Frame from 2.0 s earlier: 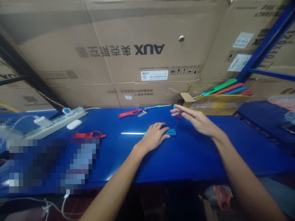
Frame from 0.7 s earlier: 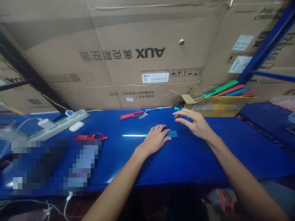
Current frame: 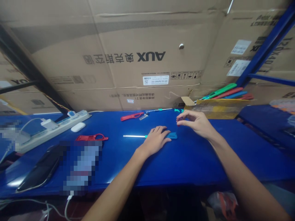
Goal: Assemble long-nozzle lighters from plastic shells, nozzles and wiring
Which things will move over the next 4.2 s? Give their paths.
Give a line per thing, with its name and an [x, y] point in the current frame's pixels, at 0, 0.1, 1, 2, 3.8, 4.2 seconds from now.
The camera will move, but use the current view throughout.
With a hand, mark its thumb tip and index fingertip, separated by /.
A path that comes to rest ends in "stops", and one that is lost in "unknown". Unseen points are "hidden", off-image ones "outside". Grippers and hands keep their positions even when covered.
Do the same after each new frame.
blue long-nozzle lighter: [150, 136] [151, 133] [152, 129] [159, 109] [224, 90] [213, 91]
left hand: [171, 139]/[171, 132] [172, 139]/[171, 132] [170, 133]/[169, 128] [163, 118]/[164, 114] [173, 134]/[173, 136] [146, 118]/[144, 114]
right hand: [177, 122]/[178, 120] [176, 122]/[179, 118] [171, 103]/[170, 103] [167, 117]/[166, 115] [233, 77]/[240, 82] [188, 132]/[181, 124]

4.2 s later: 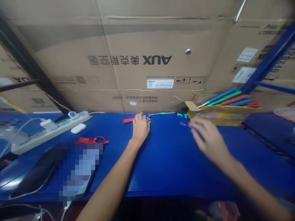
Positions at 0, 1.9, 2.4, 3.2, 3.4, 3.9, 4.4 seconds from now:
red lighter shell half: [92, 141] [174, 138] [163, 141] stops
red lighter shell half: [130, 120] [135, 124] stops
metal nozzle with green collar and wires: [162, 114] [162, 114] [164, 113] [160, 119] [158, 121] stops
left hand: [149, 122]/[147, 118] [163, 147]/[178, 148] [159, 117]/[163, 115] [168, 123]/[167, 119] [165, 124]/[165, 126] [161, 126]/[162, 128] [158, 122]/[146, 105]
right hand: [193, 139]/[186, 130] [183, 211]/[179, 200] [179, 109]/[178, 111] [165, 128]/[162, 121] [167, 126]/[166, 129] [166, 129]/[165, 129] [167, 125]/[166, 126]

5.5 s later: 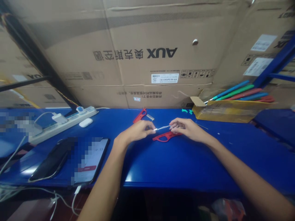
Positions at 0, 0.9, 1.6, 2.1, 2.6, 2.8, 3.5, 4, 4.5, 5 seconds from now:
metal nozzle with green collar and wires: [155, 130] [146, 142] [155, 136] [156, 134] [157, 134] [157, 134] [158, 135] [132, 136] stops
left hand: [155, 132]/[156, 132] [155, 140]/[156, 140] [153, 138]/[154, 139] [154, 137]/[155, 135] [155, 135]/[156, 136] [155, 135]/[160, 131] [156, 135]/[162, 136] [161, 133]/[162, 134] stops
right hand: [171, 130]/[169, 126] [170, 136]/[171, 138] [170, 136]/[172, 137] [171, 135]/[171, 137] [169, 135]/[171, 138] [169, 135]/[170, 135] [166, 133]/[165, 135] [166, 133]/[167, 134] [167, 130]/[166, 131] [167, 133]/[168, 134]

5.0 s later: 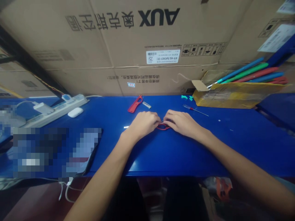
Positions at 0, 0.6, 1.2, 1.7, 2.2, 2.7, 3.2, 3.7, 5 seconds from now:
red lighter shell half: [163, 126] [164, 126] [165, 127] [164, 127] [164, 126] [167, 126] [171, 124] stops
metal nozzle with green collar and wires: [127, 127] [129, 127] [132, 127] [130, 128] [160, 124] [158, 124] [126, 126] stops
small clear gas cartridge: [147, 105] [147, 105] [147, 105] [147, 105] [147, 105] [147, 105] [147, 105] [148, 107] [166, 105]
left hand: [159, 122]/[160, 124] [161, 123]/[158, 124] [162, 124]/[159, 126] [160, 123]/[160, 125] [159, 124]/[160, 123] [158, 124]/[158, 123] [141, 110]/[148, 104] [144, 107]/[150, 106] [168, 110]/[166, 106]
right hand: [165, 121]/[165, 122] [164, 125]/[166, 124] [165, 126]/[166, 125] [165, 126]/[165, 128] [166, 127]/[168, 128] [172, 130]/[165, 128] [202, 98]/[199, 102] [190, 111]/[192, 112] [194, 109]/[194, 111]

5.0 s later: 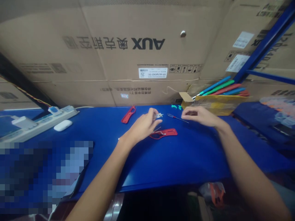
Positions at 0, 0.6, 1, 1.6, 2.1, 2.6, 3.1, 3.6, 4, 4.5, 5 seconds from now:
small clear gas cartridge: [159, 116] [166, 121] [165, 120] [165, 121] [165, 119] [167, 115] [169, 113] [168, 125] [167, 129] stops
left hand: [161, 120]/[159, 117] [164, 122]/[165, 122] [165, 122]/[166, 122] [165, 122]/[167, 122] [164, 121]/[166, 119] [165, 119]/[169, 113] [166, 116]/[174, 114] [162, 128]/[160, 128] [159, 129]/[160, 131] stops
right hand: [183, 119]/[183, 120] [168, 119]/[168, 121] [169, 121]/[169, 121] [168, 120]/[168, 123] [168, 119]/[167, 121] [172, 114]/[169, 111] [165, 120]/[158, 116] [170, 129]/[169, 129] [169, 131]/[171, 132] [168, 130]/[169, 131] [168, 130]/[169, 130]

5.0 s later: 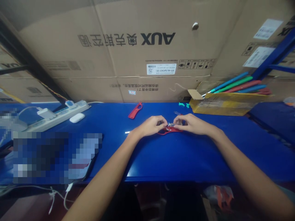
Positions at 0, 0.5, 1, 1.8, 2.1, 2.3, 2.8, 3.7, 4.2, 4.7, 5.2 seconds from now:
metal nozzle with green collar and wires: [128, 132] [128, 132] [127, 133] [125, 134] [125, 134] [125, 134] [151, 130] [130, 133] stops
left hand: [167, 125]/[167, 127] [167, 125]/[168, 127] [166, 125]/[168, 128] [164, 124]/[165, 126] [163, 125]/[165, 128] [163, 125]/[165, 128] [158, 125]/[157, 122] [162, 136]/[158, 131] [162, 135]/[159, 131] [161, 132]/[159, 129] [160, 133]/[158, 129]
right hand: [174, 126]/[175, 127] [173, 127]/[175, 128] [173, 128]/[174, 128] [171, 127]/[172, 126] [170, 127]/[171, 127] [170, 127]/[170, 128] [171, 127]/[169, 127] [172, 128]/[170, 128] [172, 129]/[170, 130] [175, 126]/[164, 129] [175, 127]/[164, 128]

